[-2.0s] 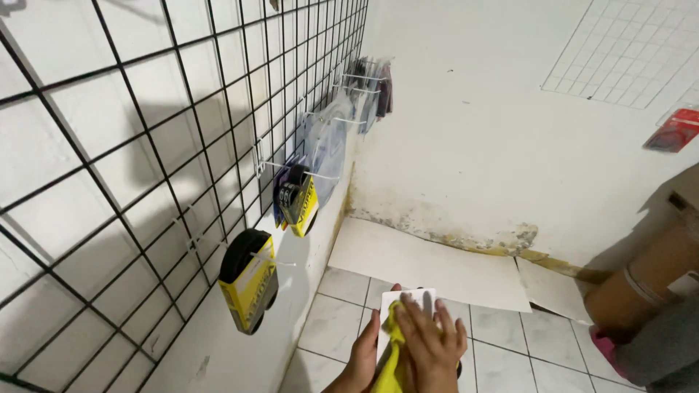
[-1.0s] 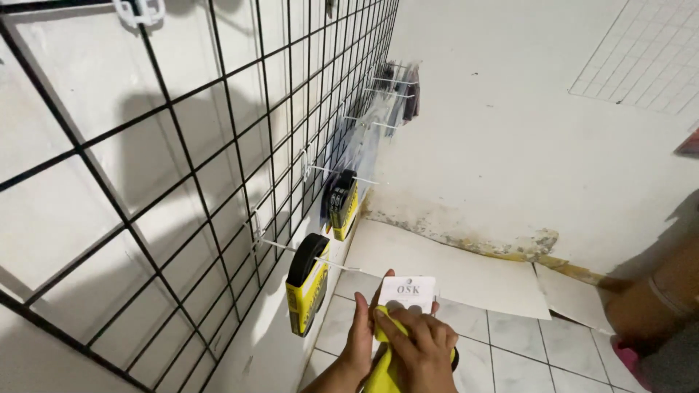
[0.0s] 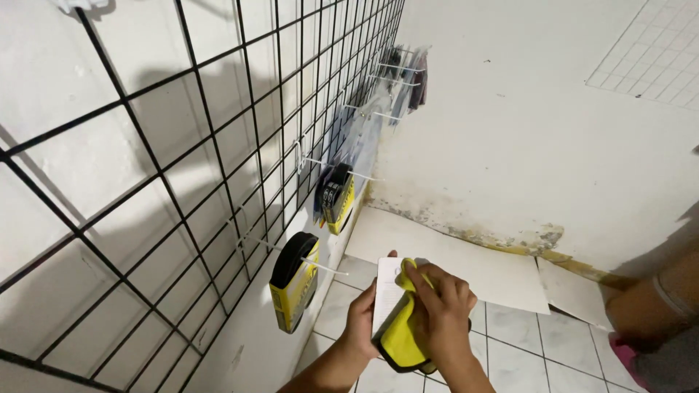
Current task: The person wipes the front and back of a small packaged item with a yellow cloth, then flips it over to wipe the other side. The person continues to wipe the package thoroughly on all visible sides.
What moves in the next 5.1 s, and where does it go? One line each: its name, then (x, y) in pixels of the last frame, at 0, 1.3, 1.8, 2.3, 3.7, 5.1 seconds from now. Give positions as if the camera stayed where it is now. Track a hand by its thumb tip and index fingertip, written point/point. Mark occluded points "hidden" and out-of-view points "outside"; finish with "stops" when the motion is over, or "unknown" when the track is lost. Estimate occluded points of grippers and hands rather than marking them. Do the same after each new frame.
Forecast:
OSK brake pad package (blue front, white back): (394, 295) (411, 282) (406, 278) (405, 276) (408, 283) (411, 295)
yellow cloth with black trim: (404, 330) (395, 354) (388, 367) (397, 356) (419, 351) (408, 347)
left hand: (375, 277)/(395, 255) (385, 278)/(416, 271) (385, 269)/(416, 263) (382, 262)/(422, 250) (387, 268)/(424, 257) (392, 293)/(414, 288)
right hand: (408, 305)/(401, 274) (395, 326)/(382, 305) (392, 336)/(380, 314) (406, 329)/(392, 307) (433, 321)/(424, 295) (419, 316)/(411, 294)

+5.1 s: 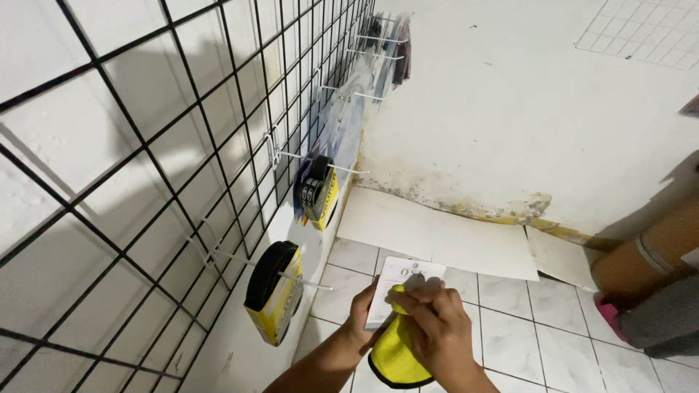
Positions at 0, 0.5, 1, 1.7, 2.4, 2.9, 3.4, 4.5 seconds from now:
OSK brake pad package (blue front, white back): (402, 290) (414, 287) (416, 280) (408, 281) (406, 291) (410, 282) (411, 283) (394, 287)
yellow cloth with black trim: (400, 348) (393, 352) (388, 346) (387, 332) (389, 317) (394, 333) (397, 341) (406, 328)
left hand: (382, 289)/(404, 283) (380, 285)/(401, 288) (389, 302)/(400, 290) (394, 313)/(407, 298) (378, 295)/(397, 291) (381, 289)/(398, 271) (384, 288)/(402, 266) (385, 298)/(399, 277)
right hand: (410, 314)/(401, 293) (388, 325)/(378, 304) (395, 314)/(384, 295) (393, 313)/(381, 293) (391, 317)/(380, 304) (397, 310)/(387, 293) (403, 308)/(392, 288) (409, 281)/(408, 260)

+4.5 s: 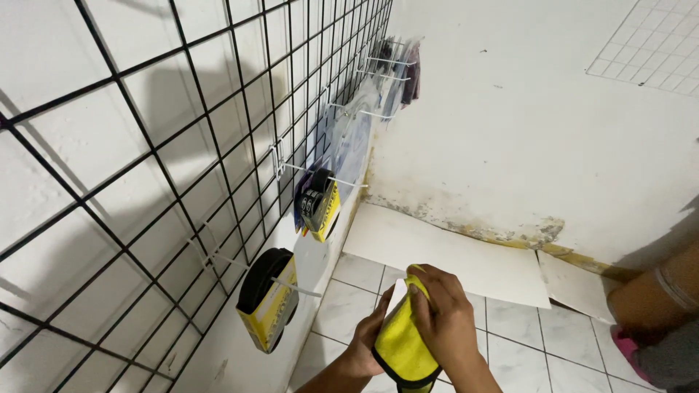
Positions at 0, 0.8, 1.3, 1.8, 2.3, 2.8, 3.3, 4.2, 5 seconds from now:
OSK brake pad package (blue front, white back): (398, 299) (384, 285) (410, 284) (396, 288) (396, 289) (406, 291) (403, 297) (409, 309) (394, 325)
yellow cloth with black trim: (406, 340) (419, 358) (430, 345) (411, 327) (418, 323) (423, 331) (417, 335) (423, 335) (430, 327)
left hand: (388, 310)/(403, 289) (359, 269)/(392, 256) (388, 269)/(425, 259) (379, 288)/(397, 292) (377, 286)/(395, 298) (382, 293)/(401, 292) (383, 297)/(397, 301) (388, 294)/(408, 291) (389, 295)/(407, 275)
right hand: (411, 292)/(411, 271) (434, 349)/(420, 341) (443, 324)/(442, 309) (397, 305)/(400, 268) (386, 311)/(382, 280) (400, 324)/(392, 300) (393, 330)/(381, 305) (401, 328)/(391, 305) (404, 312)/(396, 290)

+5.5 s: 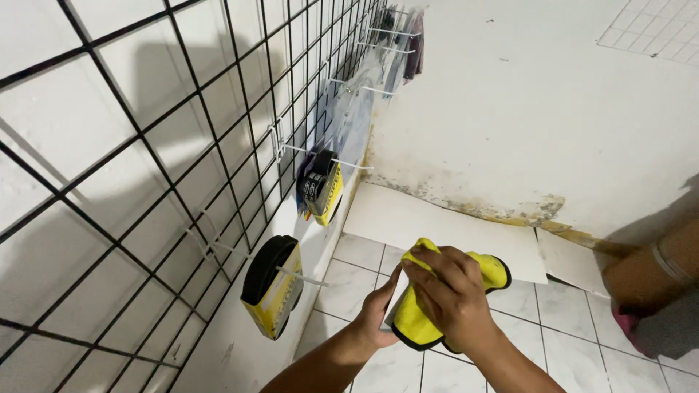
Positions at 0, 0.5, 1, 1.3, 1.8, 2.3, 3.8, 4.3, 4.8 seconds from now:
OSK brake pad package (blue front, white back): (398, 297) (406, 259) (412, 254) (409, 258) (407, 261) (401, 268) (398, 274) (380, 267) (370, 263)
yellow cloth with black trim: (435, 297) (418, 316) (415, 320) (405, 328) (405, 335) (423, 340) (413, 330) (405, 318) (386, 319)
left hand: (394, 275)/(417, 262) (378, 253)/(400, 251) (388, 246)/(432, 237) (378, 253)/(423, 234) (371, 251)/(417, 234) (372, 256)/(417, 237) (366, 270)/(392, 255) (348, 268)/(375, 255) (338, 269)/(369, 257)
right hand: (413, 283)/(409, 262) (384, 316)/(375, 285) (385, 320)/(379, 289) (388, 330)/(375, 297) (394, 336)/(376, 304) (427, 335)/(411, 300) (425, 306)/(423, 287) (403, 308)/(394, 289) (367, 308)/(352, 288)

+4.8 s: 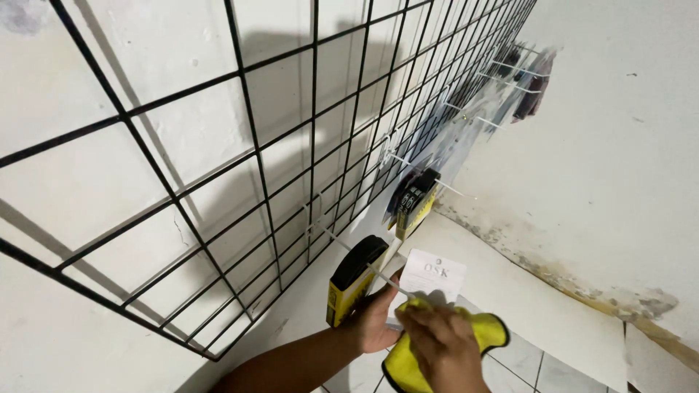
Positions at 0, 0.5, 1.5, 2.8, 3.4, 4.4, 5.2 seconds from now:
OSK brake pad package (blue front, white back): (426, 286) (419, 290) (416, 307) (414, 306) (429, 320) (426, 319) (423, 315)
yellow cloth with black trim: (431, 347) (422, 344) (423, 341) (425, 345) (433, 350) (426, 362) (426, 377)
left hand: (394, 281)/(426, 280) (383, 288)/(404, 277) (391, 294)/(427, 309) (392, 312)/(418, 298) (404, 332)/(418, 303) (392, 319)/(415, 298) (385, 307)/(413, 284)
right hand: (413, 329)/(405, 305) (400, 328)/(393, 309) (415, 328)/(403, 303) (417, 319)/(409, 302) (426, 323)/(423, 306) (423, 335)/(416, 318) (423, 358)/(416, 336)

